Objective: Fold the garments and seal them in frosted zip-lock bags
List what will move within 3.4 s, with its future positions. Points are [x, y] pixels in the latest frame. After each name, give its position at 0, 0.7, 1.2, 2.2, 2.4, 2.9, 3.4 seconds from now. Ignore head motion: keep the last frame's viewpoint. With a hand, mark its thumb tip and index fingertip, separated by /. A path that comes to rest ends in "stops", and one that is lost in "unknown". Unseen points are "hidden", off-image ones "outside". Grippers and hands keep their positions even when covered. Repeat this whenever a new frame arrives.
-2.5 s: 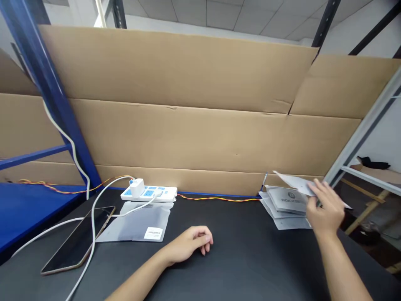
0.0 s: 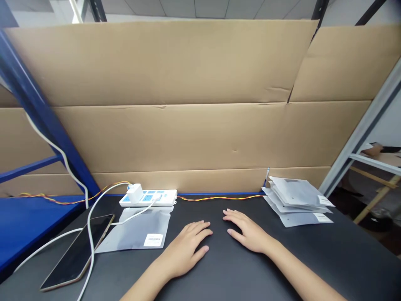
frosted zip-lock bag: [138, 230] [137, 229] [185, 234] [212, 278] [212, 281] [189, 250] [212, 278]
left hand: [208, 249]/[216, 235] [174, 217]/[179, 210] [213, 242]/[219, 226] [211, 237]/[210, 247] [210, 238]/[208, 249] [179, 205]/[178, 213] [204, 224]/[206, 234]
right hand: [230, 232]/[223, 220] [231, 232]/[224, 220] [220, 240]/[214, 229] [215, 247]/[215, 245] [216, 245]/[219, 251] [223, 242]/[227, 245] [219, 264]/[211, 250]

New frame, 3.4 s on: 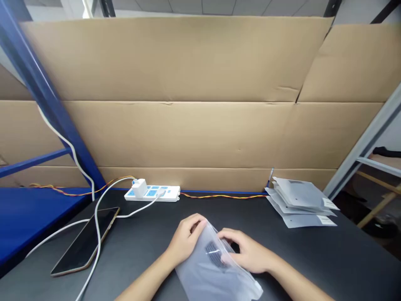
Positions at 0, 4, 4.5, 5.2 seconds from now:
frosted zip-lock bag: [213, 273] [213, 208] stops
navy blue garment: hidden hidden [232, 277] [209, 265]

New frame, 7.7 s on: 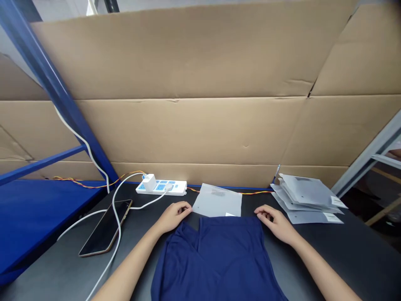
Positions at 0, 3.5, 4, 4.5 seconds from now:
frosted zip-lock bag: [219, 202] [219, 202] [220, 202] [211, 238]
navy blue garment: [217, 260] hidden hidden [272, 264]

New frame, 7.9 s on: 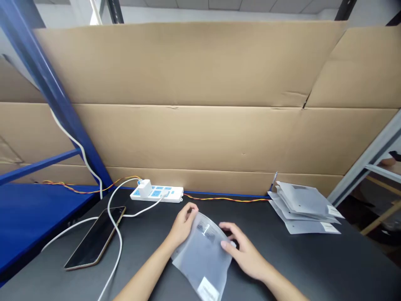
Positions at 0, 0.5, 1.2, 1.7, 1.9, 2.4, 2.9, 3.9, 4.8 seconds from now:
frosted zip-lock bag: [203, 254] [210, 274] [224, 277] [234, 259] [220, 251] [219, 249] [212, 242] [307, 194] [312, 193]
left hand: [199, 210]/[199, 215] [196, 237]/[195, 258] [225, 248]/[219, 251] [207, 241]/[200, 244] [199, 223]/[198, 224] [236, 288]/[244, 256] [227, 266]/[234, 242] [221, 241]/[223, 244] [218, 229]/[223, 212]
right hand: [224, 242]/[219, 230] [227, 240]/[224, 238] [226, 241]/[232, 240] [248, 221]/[253, 223] [243, 229]/[244, 232] [242, 229]/[242, 232] [230, 235]/[227, 227] [320, 185]/[319, 183] [224, 227]/[220, 208]

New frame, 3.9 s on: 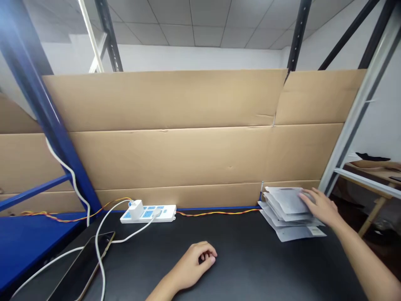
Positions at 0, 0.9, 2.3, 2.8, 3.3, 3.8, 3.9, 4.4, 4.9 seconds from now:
left hand: [215, 257]/[217, 260] [212, 245]/[216, 227] [212, 243]/[216, 228] stops
right hand: [301, 190]/[301, 189] [218, 243]/[213, 223] [218, 242]/[214, 223] unknown

